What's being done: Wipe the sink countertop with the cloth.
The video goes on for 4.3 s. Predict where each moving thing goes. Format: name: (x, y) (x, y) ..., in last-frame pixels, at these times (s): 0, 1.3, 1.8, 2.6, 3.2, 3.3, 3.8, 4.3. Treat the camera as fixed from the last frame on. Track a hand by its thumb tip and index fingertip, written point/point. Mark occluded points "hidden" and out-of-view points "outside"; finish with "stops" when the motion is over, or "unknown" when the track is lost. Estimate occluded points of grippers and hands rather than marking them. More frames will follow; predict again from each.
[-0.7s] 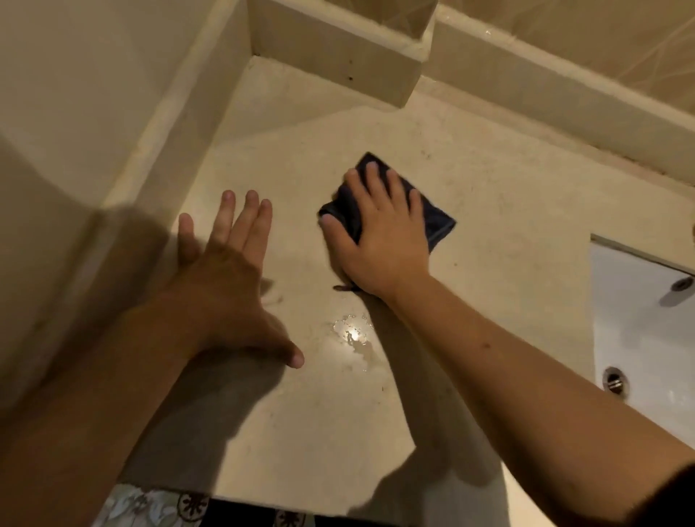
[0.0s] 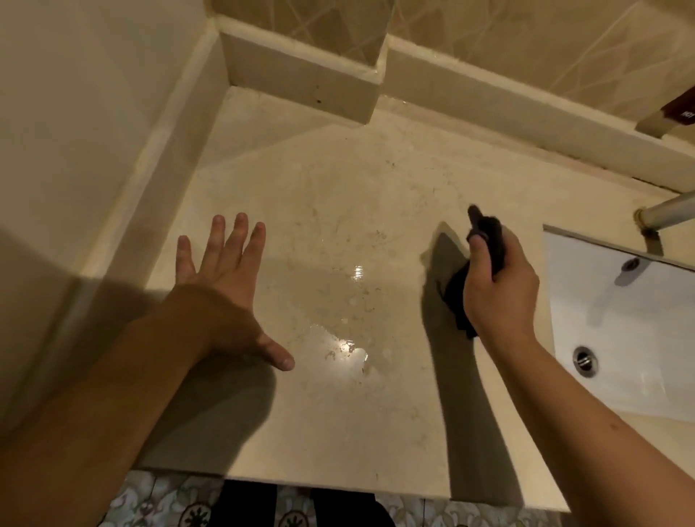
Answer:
dark cloth: (476, 272) (427, 302) (383, 339) (354, 318) (543, 366) (544, 362) (333, 371) (467, 390)
left hand: (299, 359)/(259, 215) (296, 441)/(258, 266) (281, 443)/(242, 271) (333, 433)/(299, 271) (378, 448)/(336, 283) (374, 445)/(334, 284) (313, 464)/(283, 305) (358, 440)/(353, 350)
right hand: (478, 238)/(481, 218) (437, 283)/(426, 264) (388, 329)/(385, 306) (321, 341)/(341, 302) (547, 367)/(548, 341) (538, 365)/(538, 341) (322, 404)/(322, 360) (466, 413)/(453, 383)

